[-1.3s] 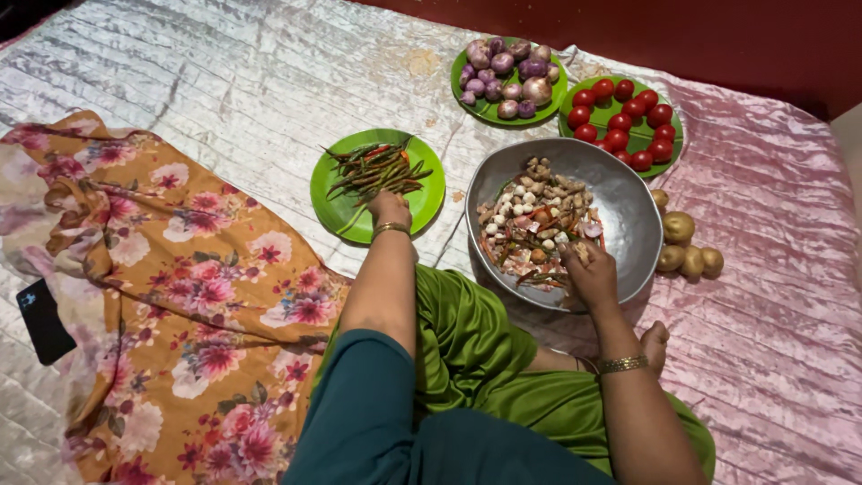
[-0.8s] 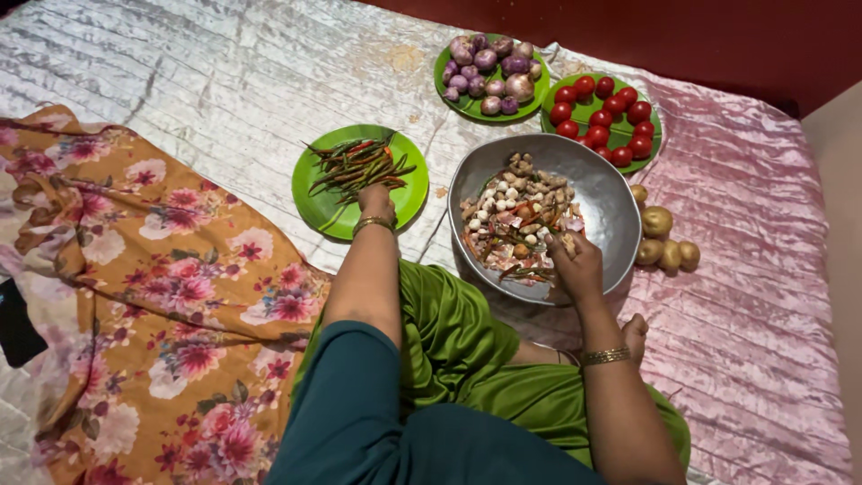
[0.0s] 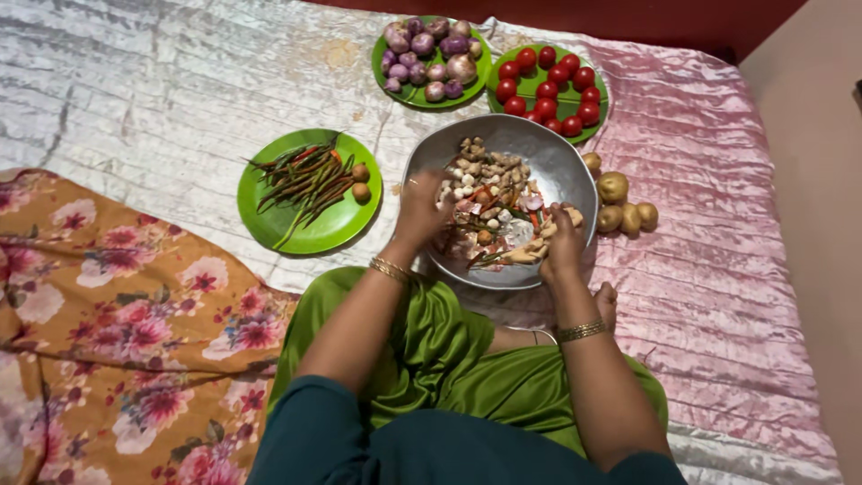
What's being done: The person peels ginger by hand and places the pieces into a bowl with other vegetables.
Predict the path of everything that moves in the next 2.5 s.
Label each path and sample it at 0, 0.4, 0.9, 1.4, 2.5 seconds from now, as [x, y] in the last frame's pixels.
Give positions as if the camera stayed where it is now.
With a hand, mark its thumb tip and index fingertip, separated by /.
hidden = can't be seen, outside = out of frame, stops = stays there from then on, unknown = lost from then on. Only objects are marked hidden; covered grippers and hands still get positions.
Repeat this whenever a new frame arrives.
bunch of ginger pieces: [541, 241] [538, 237] [546, 231] [509, 251] [517, 248]
left hand: [451, 198]/[450, 179] [491, 254]/[498, 240] [489, 239]/[485, 228] [504, 230]/[496, 213] [504, 227]/[519, 199]
right hand: [558, 205]/[564, 201] [565, 209]/[562, 207] [578, 210]/[570, 209] [523, 207]/[512, 208] [534, 201]/[523, 211]

